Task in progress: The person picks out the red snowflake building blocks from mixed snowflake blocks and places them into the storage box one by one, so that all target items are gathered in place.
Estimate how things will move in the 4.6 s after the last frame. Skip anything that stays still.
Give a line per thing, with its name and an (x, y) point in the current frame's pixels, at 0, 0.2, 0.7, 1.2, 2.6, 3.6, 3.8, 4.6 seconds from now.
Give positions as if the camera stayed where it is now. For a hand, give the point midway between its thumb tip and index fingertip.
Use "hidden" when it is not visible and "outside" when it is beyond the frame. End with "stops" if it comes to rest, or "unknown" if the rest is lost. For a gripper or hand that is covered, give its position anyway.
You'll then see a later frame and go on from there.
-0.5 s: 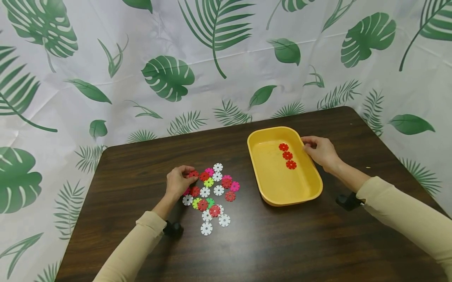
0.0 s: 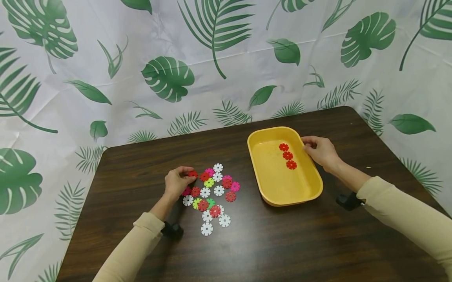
red snowflake block: (193, 174) (193, 173) (219, 162) (264, 161) (293, 172) (296, 175) stops
left hand: (197, 174) (197, 172) (222, 161) (266, 160) (295, 171) stops

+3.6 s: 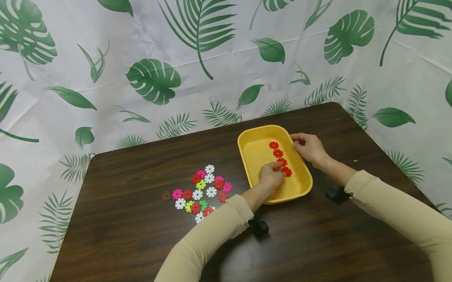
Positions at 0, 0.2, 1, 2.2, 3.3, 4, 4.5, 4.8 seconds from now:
left hand: (286, 169) (285, 169) (282, 167) (193, 178) (188, 191) stops

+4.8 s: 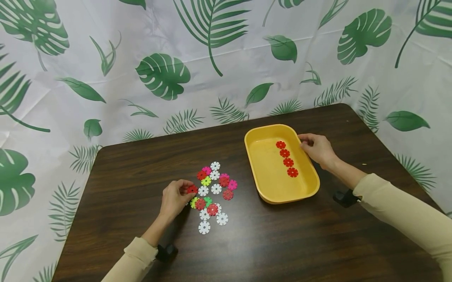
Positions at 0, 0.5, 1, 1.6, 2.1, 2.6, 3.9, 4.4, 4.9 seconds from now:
red snowflake block: (192, 190) (192, 188) (201, 176) (236, 166) (269, 165) (291, 166) (297, 185) stops
left hand: (196, 190) (195, 188) (205, 176) (239, 165) (272, 163) (296, 167) (301, 181) stops

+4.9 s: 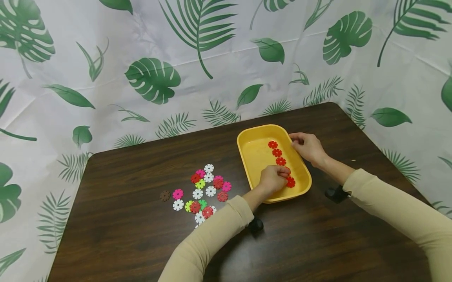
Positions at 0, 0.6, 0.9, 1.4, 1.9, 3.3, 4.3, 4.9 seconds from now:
left hand: (290, 178) (295, 175) (296, 173) (270, 169) (228, 171) (195, 200) (198, 204) (199, 207)

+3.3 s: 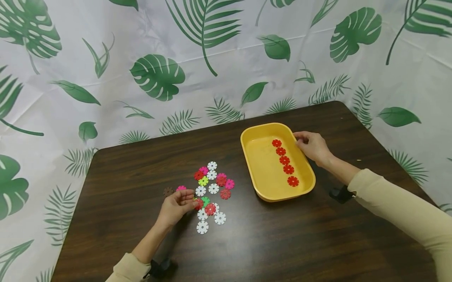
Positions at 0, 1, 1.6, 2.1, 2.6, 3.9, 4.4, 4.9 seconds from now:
red snowflake block: (198, 204) (198, 203) (198, 203) (198, 203) (197, 198) (250, 145) (269, 134) (271, 137)
left hand: (198, 197) (201, 202) (202, 204) (201, 203) (200, 198) (253, 144) (272, 133) (272, 137)

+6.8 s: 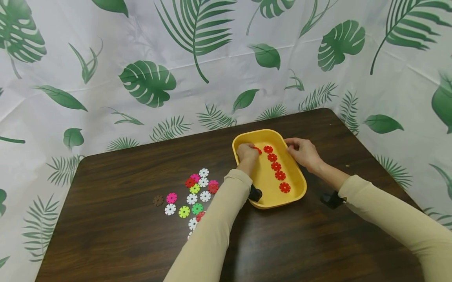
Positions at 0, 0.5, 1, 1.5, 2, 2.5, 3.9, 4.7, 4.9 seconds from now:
left hand: (258, 150) (257, 147) (258, 146) (258, 143) (229, 153) (217, 159) (190, 174) (191, 178) (192, 178)

